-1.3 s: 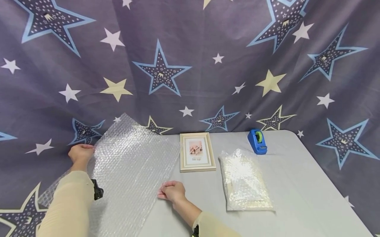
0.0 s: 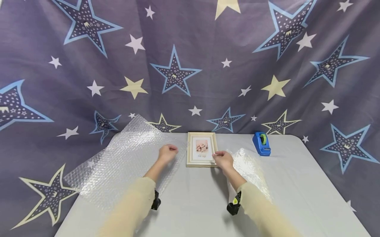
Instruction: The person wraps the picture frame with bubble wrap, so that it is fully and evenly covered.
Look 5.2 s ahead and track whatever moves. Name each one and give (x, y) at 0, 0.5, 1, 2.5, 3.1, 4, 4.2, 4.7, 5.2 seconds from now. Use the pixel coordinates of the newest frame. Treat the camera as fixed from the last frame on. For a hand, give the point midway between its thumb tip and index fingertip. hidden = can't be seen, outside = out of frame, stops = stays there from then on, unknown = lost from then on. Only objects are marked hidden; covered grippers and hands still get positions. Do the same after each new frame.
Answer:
clear bubble wrap sheet: (125, 165) (125, 165) (125, 165) (125, 165) (125, 165) (149, 168) stops
light wooden picture frame: (202, 149) (202, 149) (203, 147) (151, 151) (137, 162) (154, 161) (153, 162) stops
left hand: (173, 150) (184, 157) (184, 155) (130, 160) (116, 172) (134, 169) (133, 170) stops
right hand: (210, 154) (212, 150) (214, 152) (164, 155) (151, 166) (167, 167) (166, 168) stops

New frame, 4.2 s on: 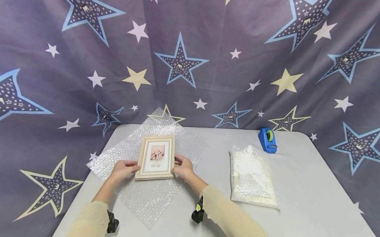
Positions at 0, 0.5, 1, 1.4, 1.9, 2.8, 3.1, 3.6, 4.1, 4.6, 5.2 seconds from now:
left hand: (135, 164) (135, 165) (133, 165) (134, 165) (135, 167) (135, 167) (135, 167) (135, 167) (134, 166) (133, 179) (134, 193)
right hand: (169, 163) (168, 164) (167, 164) (168, 164) (169, 162) (168, 161) (168, 161) (168, 161) (172, 163) (176, 177) (172, 188)

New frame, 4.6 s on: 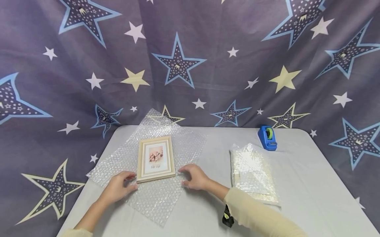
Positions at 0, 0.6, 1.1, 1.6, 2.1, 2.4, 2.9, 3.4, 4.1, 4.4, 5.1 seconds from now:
clear bubble wrap sheet: (152, 164) (152, 164) (152, 163) (152, 162) (152, 161) (155, 161) (159, 162) stops
light wooden picture frame: (156, 159) (156, 159) (156, 159) (156, 159) (156, 159) (159, 160) (163, 163) stops
left hand: (133, 180) (135, 194) (136, 197) (136, 200) (135, 198) (136, 193) (139, 179) (138, 173) stops
right hand: (177, 177) (173, 188) (172, 185) (173, 183) (174, 181) (176, 178) (181, 171) (180, 169) (180, 168) (175, 166) (171, 170)

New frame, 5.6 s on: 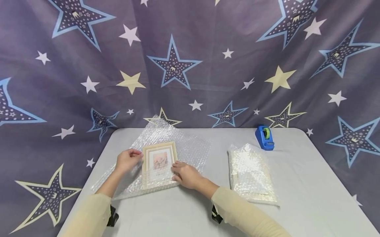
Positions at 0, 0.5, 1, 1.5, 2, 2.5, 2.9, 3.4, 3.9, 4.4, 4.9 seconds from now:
left hand: (138, 154) (141, 130) (142, 131) (150, 131) (155, 131) (154, 154) (156, 165) (159, 169) stops
right hand: (168, 172) (169, 172) (169, 172) (169, 172) (168, 172) (168, 172) (168, 172) (168, 171) (170, 172) (181, 162) (206, 151)

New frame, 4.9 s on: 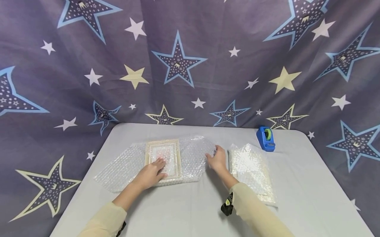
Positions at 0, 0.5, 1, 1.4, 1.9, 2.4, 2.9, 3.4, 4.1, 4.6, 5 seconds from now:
clear bubble wrap sheet: (160, 162) (161, 162) (166, 163) stops
light wooden picture frame: (163, 161) (163, 161) (170, 163) (170, 163) (174, 163) stops
left hand: (162, 167) (164, 168) (169, 169) (169, 169) (174, 170) (175, 171) (172, 175) (172, 167) (173, 171) (173, 171) (172, 166)
right hand: (207, 149) (206, 150) (212, 150) (210, 145) (194, 139) (169, 150) (166, 154) (168, 153) (185, 161) (181, 168) (180, 170)

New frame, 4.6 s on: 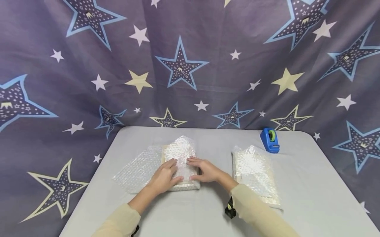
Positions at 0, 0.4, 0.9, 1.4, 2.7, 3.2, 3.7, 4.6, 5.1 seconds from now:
clear bubble wrap sheet: (170, 167) (170, 167) (170, 166) (170, 167) (169, 167) (169, 167) (170, 167) (179, 166) (179, 166)
left hand: (176, 172) (176, 167) (175, 166) (175, 166) (122, 164) (118, 170) (124, 160) (173, 156) (173, 161)

